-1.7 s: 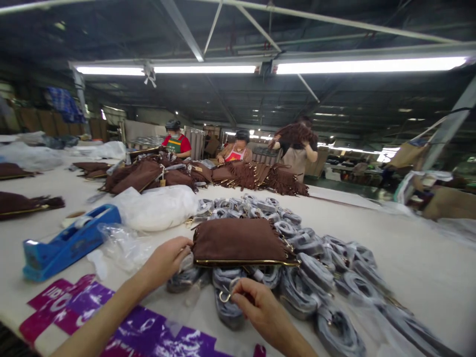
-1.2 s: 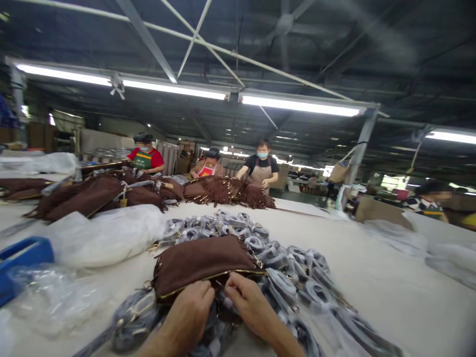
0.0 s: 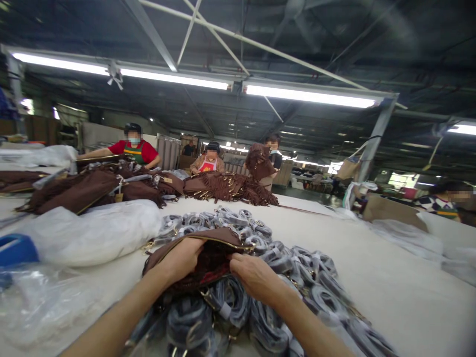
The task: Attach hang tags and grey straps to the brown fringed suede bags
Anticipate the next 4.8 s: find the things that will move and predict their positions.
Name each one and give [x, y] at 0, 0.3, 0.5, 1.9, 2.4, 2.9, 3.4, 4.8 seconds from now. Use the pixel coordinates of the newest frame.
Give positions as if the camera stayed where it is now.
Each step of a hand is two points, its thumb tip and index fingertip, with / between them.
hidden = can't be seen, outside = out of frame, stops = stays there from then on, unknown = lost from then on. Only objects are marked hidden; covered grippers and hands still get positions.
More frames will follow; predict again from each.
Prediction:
brown fringed suede bag: [201, 258] [204, 255] [202, 259] [210, 272] [207, 272] [211, 272] hidden [221, 273]
coiled grey strap: [118, 326] [118, 326] [118, 326] [118, 326] [118, 326] hidden hidden [165, 277]
left hand: [197, 249]/[208, 245] [173, 244]/[185, 241] [172, 241]/[187, 229] [188, 266]/[191, 260] [186, 268]/[190, 266] [186, 269]/[191, 267] unknown
right hand: [240, 270]/[234, 276] [236, 261]/[234, 272] [238, 265]/[239, 277] [189, 284]/[190, 284] [188, 285]/[183, 287] [190, 281]/[186, 290] unknown

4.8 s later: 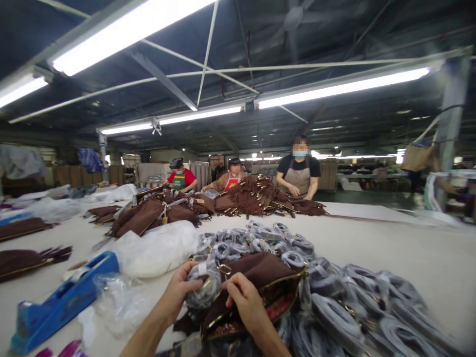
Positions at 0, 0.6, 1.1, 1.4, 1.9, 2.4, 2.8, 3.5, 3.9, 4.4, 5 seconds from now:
coiled grey strap: [203, 285] [200, 302] [203, 299] [204, 291] [203, 288] [204, 288] [204, 288] [202, 290] [201, 277] [188, 303] [188, 303]
left hand: [203, 284]/[204, 269] [214, 295]/[215, 288] [215, 297]/[217, 297] [215, 301]/[221, 296] [214, 299]/[220, 293] [213, 300]/[220, 291] [213, 302]/[221, 294] [215, 291]/[218, 301] [214, 273]/[217, 283] [242, 288]/[240, 302] [227, 282]/[227, 298]
right hand: [228, 281]/[226, 290] [226, 292]/[226, 302] [224, 302]/[225, 307] [224, 298]/[224, 304] [223, 303]/[224, 308] [223, 304]/[224, 309] [223, 304]/[224, 311] [219, 299]/[220, 308] [231, 285]/[232, 292] [239, 267]/[243, 279] [223, 278]/[223, 286]

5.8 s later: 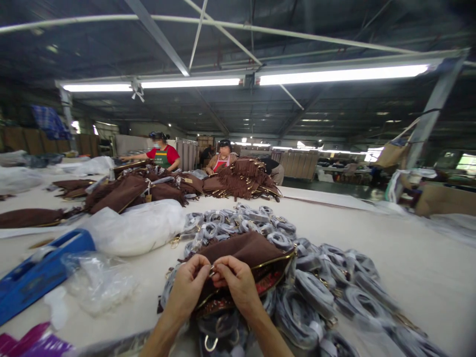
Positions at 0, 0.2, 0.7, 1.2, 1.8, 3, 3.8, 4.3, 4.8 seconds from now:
brown fringed suede bag: [239, 263] [240, 263] [241, 261] [232, 275] [230, 282] [229, 281] [230, 261] [201, 286] [195, 288]
coiled grey strap: [173, 286] [173, 286] [173, 286] [180, 291] outside hidden hidden hidden hidden
left hand: [212, 265]/[209, 274] [212, 266]/[210, 275] [211, 270]/[211, 279] [171, 285]/[182, 270] [238, 356]/[257, 319] [209, 290]/[214, 303] [193, 281]/[214, 265] [255, 308]/[253, 308] [226, 298]/[224, 311]
right hand: [215, 262]/[212, 269] [214, 264]/[211, 271] [216, 270]/[211, 281] [238, 256]/[232, 253] outside/[239, 322] [235, 280]/[227, 286] [284, 266]/[276, 257] [258, 300]/[270, 307] [244, 288]/[254, 301]

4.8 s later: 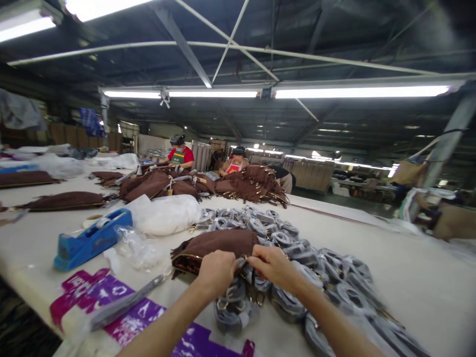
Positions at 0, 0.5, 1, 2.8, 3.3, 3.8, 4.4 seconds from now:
brown fringed suede bag: [217, 251] [218, 251] [227, 246] hidden [238, 242] stops
left hand: [236, 264]/[235, 274] [247, 262]/[245, 267] [181, 269]/[180, 273] unknown
right hand: [251, 258]/[257, 268] [257, 256]/[263, 266] [282, 248]/[285, 257] outside outside outside [334, 297]/[329, 316]

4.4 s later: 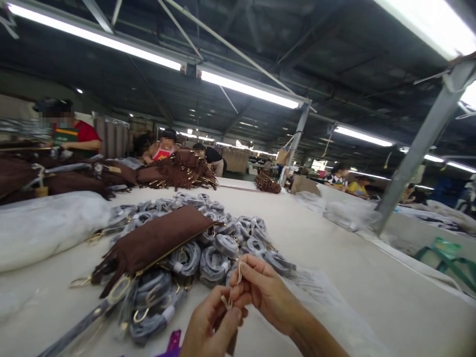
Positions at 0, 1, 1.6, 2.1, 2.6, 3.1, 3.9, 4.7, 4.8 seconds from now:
brown fringed suede bag: [158, 241] [158, 241] [158, 241] [158, 241] [164, 240] [160, 244] [160, 247] [162, 250] [162, 251]
brown paper hang tag: [231, 335] [145, 336] [147, 350] [159, 340] [148, 317] [147, 295] [127, 299] [124, 306] [126, 306]
left hand: [241, 308]/[245, 308] [150, 279]/[169, 285] [145, 337]/[160, 317] [122, 303]/[136, 280] [113, 293]/[120, 299] [96, 293]/[105, 291] [82, 301]/[96, 289] [84, 292]/[93, 298] [88, 293]/[103, 295]
right hand: [239, 260]/[236, 277] outside/[157, 280] unknown

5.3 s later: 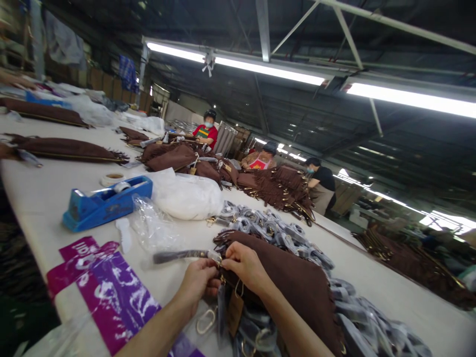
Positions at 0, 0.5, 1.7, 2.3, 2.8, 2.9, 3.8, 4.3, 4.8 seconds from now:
brown fringed suede bag: [279, 281] [280, 282] [282, 286] [283, 287] [288, 287] [288, 287] [288, 289] [291, 280] [315, 280]
brown paper hang tag: [235, 312] [234, 311] [242, 298] [243, 297] [215, 263] [213, 265] [190, 228] [203, 221] hidden
left hand: [219, 271]/[222, 267] [220, 264]/[219, 268] [220, 258]/[218, 268] [222, 258]/[217, 268] [212, 249]/[210, 255] [207, 247]/[206, 254] [187, 224]/[181, 221] [202, 217]/[197, 210] [299, 281]/[301, 283]
right hand: [224, 264]/[227, 262] [221, 265]/[219, 260] [222, 256]/[222, 264] [223, 255]/[225, 262] [228, 269]/[222, 254] [223, 270]/[222, 267] [226, 294]/[222, 263] [267, 276]/[258, 257] [334, 271]/[318, 264]

